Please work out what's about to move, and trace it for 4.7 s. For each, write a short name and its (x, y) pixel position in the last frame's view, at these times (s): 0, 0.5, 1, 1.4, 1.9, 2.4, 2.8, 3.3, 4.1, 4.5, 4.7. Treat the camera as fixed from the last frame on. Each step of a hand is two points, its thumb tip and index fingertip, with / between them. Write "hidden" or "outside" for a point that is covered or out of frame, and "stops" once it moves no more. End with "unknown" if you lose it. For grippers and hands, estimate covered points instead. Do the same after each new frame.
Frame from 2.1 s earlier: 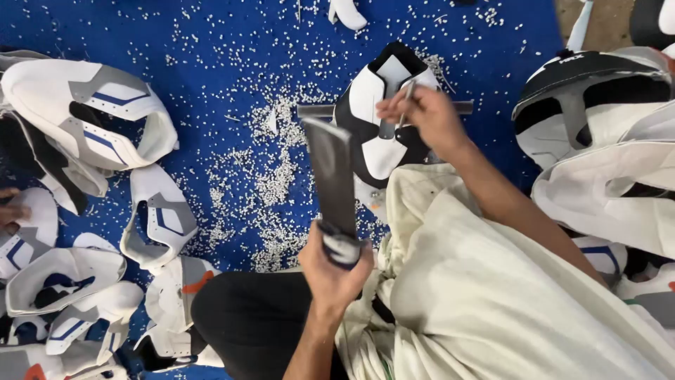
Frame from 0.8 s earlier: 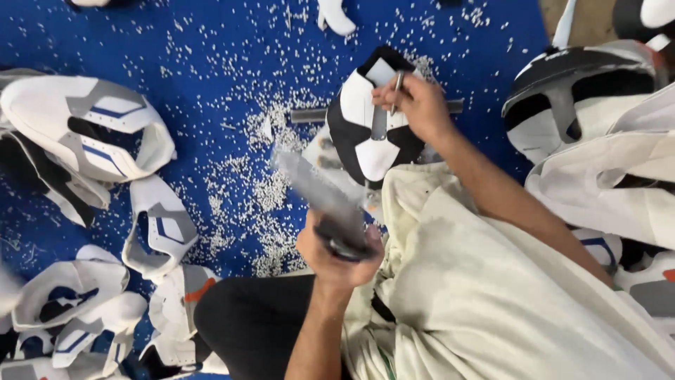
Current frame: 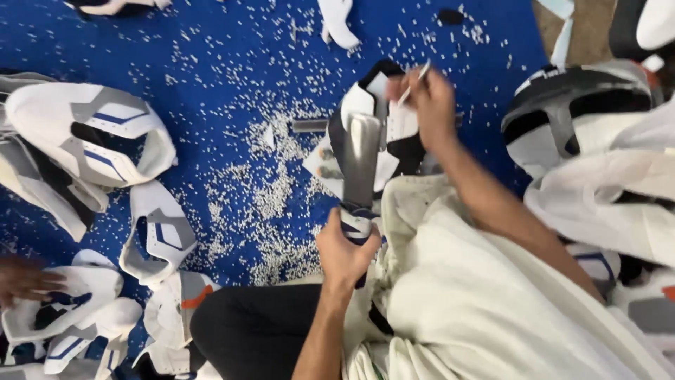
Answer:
flat metal striking bar with wrapped handle: (361, 174) (368, 157) (294, 238) (350, 185) (301, 306) (328, 255) (306, 250) (300, 263) (335, 194) (326, 242) (326, 242)
thin metal hole punch: (413, 84) (401, 97) (366, 126) (367, 125) (369, 124) (368, 119) (369, 109) (370, 91) (386, 91) (572, 111) (559, 104)
black and white shoe upper: (576, 114) (576, 114) (576, 114) (576, 114) (576, 114) (576, 114) (576, 114) (576, 114) (576, 114) (581, 94) (579, 103)
left hand: (375, 225)/(355, 216) (375, 213)/(355, 198) (352, 276)/(313, 261) (360, 235)/(342, 228) (352, 240)/(333, 239) (357, 231)/(334, 222) (353, 223)/(325, 218) (350, 226)/(327, 216) (349, 243)/(330, 229) (327, 191)/(299, 171) (356, 124)/(326, 118)
right hand: (407, 78)/(399, 79) (400, 92)/(393, 95) (360, 129)/(355, 128) (369, 145)/(357, 141) (366, 134)/(358, 132) (367, 123)/(359, 120) (363, 104)/(361, 106) (363, 91)/(362, 94) (390, 82)/(383, 84) (549, 102)/(574, 94) (537, 84)/(551, 79)

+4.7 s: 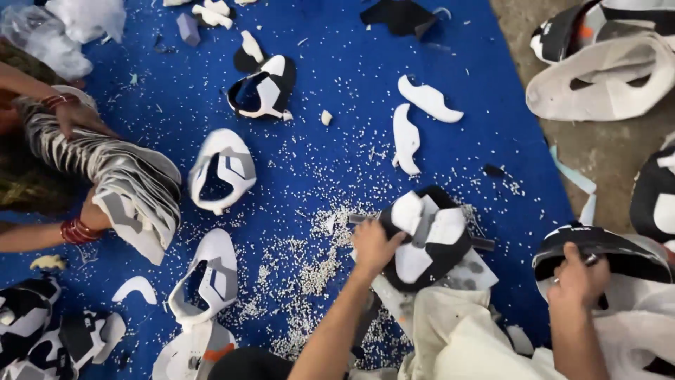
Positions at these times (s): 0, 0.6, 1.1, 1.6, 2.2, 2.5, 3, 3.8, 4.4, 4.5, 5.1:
flat metal striking bar with wrapped handle: (364, 322) (364, 322) (364, 322) (364, 322) (364, 322) (369, 319) (356, 323) (395, 289) (410, 276) (405, 273) (409, 265)
thin metal hole punch: (585, 262) hidden hidden hidden hidden (447, 234) (434, 241) (444, 235) (444, 228) (444, 227) (444, 221)
black and white shoe upper: (424, 237) (280, 152) stops
black and white shoe upper: (601, 264) (396, 267) (418, 260) (427, 234) stops
left hand: (404, 234)/(380, 223) (372, 259)/(367, 248) (388, 270)/(401, 246) (399, 273)/(410, 259) (404, 302)/(414, 279) (367, 360)/(350, 321) (358, 378)/(332, 341) (403, 342)/(382, 328) (410, 325)/(392, 312) (411, 329)/(390, 318) (415, 321)/(392, 309)
right hand: (564, 240)/(577, 239) (427, 299)/(421, 286) (450, 267)/(443, 245) (465, 256)/(443, 231) (449, 274)/(438, 263) (438, 233)/(437, 233) (429, 244)/(431, 246) (441, 228)/(434, 234) (435, 241)/(425, 238) (440, 223)/(437, 226) (441, 217)/(436, 220)

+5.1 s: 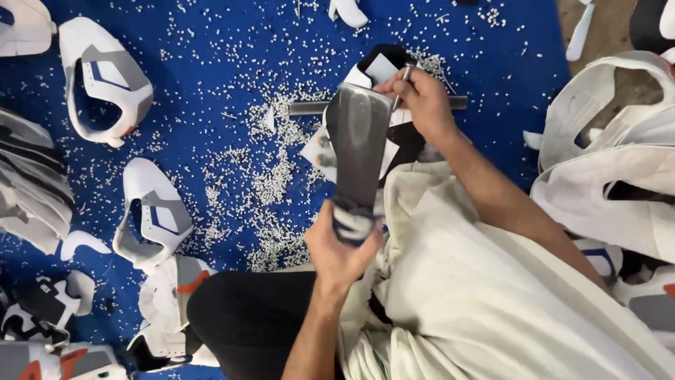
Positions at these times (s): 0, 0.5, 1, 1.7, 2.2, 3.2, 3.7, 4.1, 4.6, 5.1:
flat metal striking bar with wrapped handle: (360, 160) (364, 155) (364, 155) (343, 169) (288, 352) (341, 170) (342, 157) (344, 160) (322, 221) (260, 352)
thin metal hole punch: (401, 88) (409, 72) (416, 63) (407, 62) (364, 110) (363, 109) (362, 103) (362, 97) (361, 91) (365, 63)
left hand: (376, 221)/(350, 213) (379, 222)/(353, 213) (374, 215)/(353, 206) (367, 220)/(342, 211) (351, 313)/(306, 287) (355, 217)/(337, 211) (355, 204)/(333, 201) (361, 203)/(340, 195) (352, 214)/(331, 206) (354, 308)/(286, 273)
right hand: (396, 83)/(391, 89) (408, 59)/(400, 67) (419, 50)/(409, 58) (401, 57)/(399, 56) (361, 118)/(356, 117) (367, 122)/(350, 112) (361, 113)/(351, 103) (360, 102)/(349, 101) (358, 84)/(356, 86) (364, 58)/(362, 64)

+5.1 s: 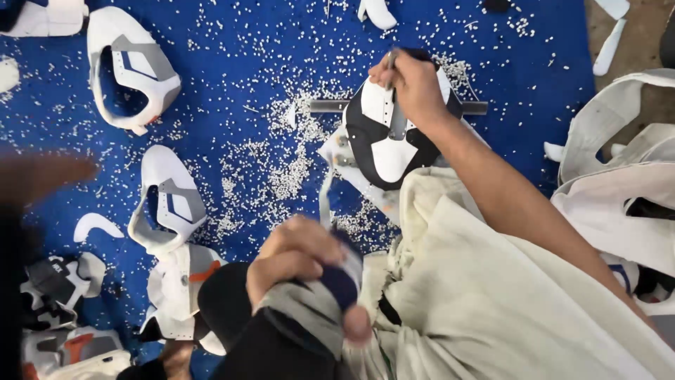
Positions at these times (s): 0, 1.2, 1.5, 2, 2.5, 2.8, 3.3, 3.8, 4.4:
flat metal striking bar with wrapped handle: (285, 343) (352, 233) (352, 233) (352, 233) (352, 233) (352, 233) (340, 224) (338, 202) (369, 187)
thin metal hole punch: (389, 69) hidden hidden hidden hidden hidden (411, 113) (404, 124) (424, 105)
black and white shoe upper: (399, 121) (224, 3) (52, 88) stops
white and grey shoe upper with blue stripes: (618, 122) (632, 98) (366, 119) (405, 39) (396, 119) stops
left hand: (380, 305)/(314, 268) (285, 102)/(275, 99) (332, 132)/(308, 112) (357, 78)/(366, 44) (365, 182)/(387, 164) (380, 210)/(382, 179) (346, 271)/(313, 233) (350, 274)/(313, 226) (378, 238)/(355, 231)
right hand: (388, 64)/(386, 69) (570, 101)/(612, 78) (421, 174)/(409, 161) (435, 22)/outside (432, 176)/(405, 150) (440, 135)/(434, 125) (404, 115)/(405, 114) (392, 133)/(400, 129) (412, 108)/(409, 116)

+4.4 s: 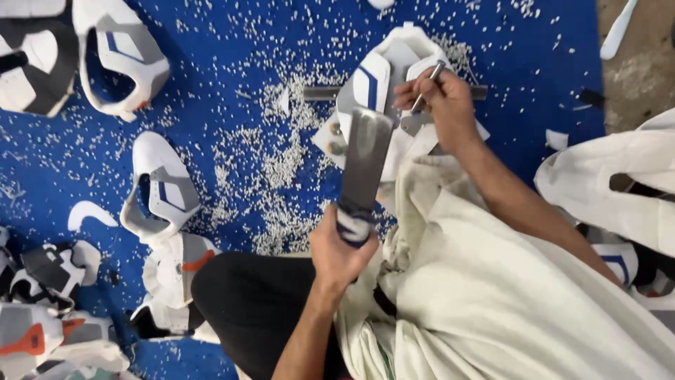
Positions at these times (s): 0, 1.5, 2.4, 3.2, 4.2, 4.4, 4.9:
flat metal striking bar with wrapped handle: (363, 174) (362, 213) (361, 136) (301, 171) (275, 319) (351, 158) (342, 154)
thin metal hole punch: (426, 88) (410, 88) (436, 45) (381, 98) stops
left hand: (374, 227)/(351, 220) (387, 198)/(360, 183) (384, 214)/(355, 205) (360, 231)/(333, 224) (360, 240)/(333, 230) (363, 209)/(344, 200) (362, 202)/(343, 195)
right hand: (414, 90)/(410, 100) (407, 88)/(400, 91) (438, 27)/(427, 40) (377, 96)/(373, 96) (374, 99)/(369, 100) stops

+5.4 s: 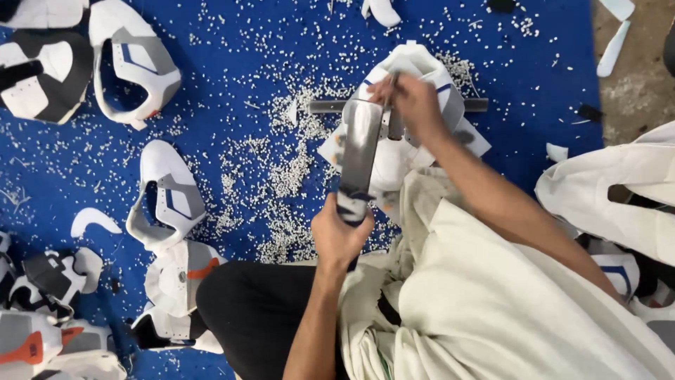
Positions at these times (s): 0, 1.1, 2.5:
flat metal striking bar with wrapped handle: (359, 158) (341, 178) (340, 221)
thin metal hole punch: (390, 93) (400, 74) (403, 159)
left hand: (369, 209)/(350, 203) (358, 231)/(338, 220) (353, 230)/(348, 221)
right hand: (385, 90)/(377, 86) (399, 65)/(389, 69) (403, 151)/(391, 158)

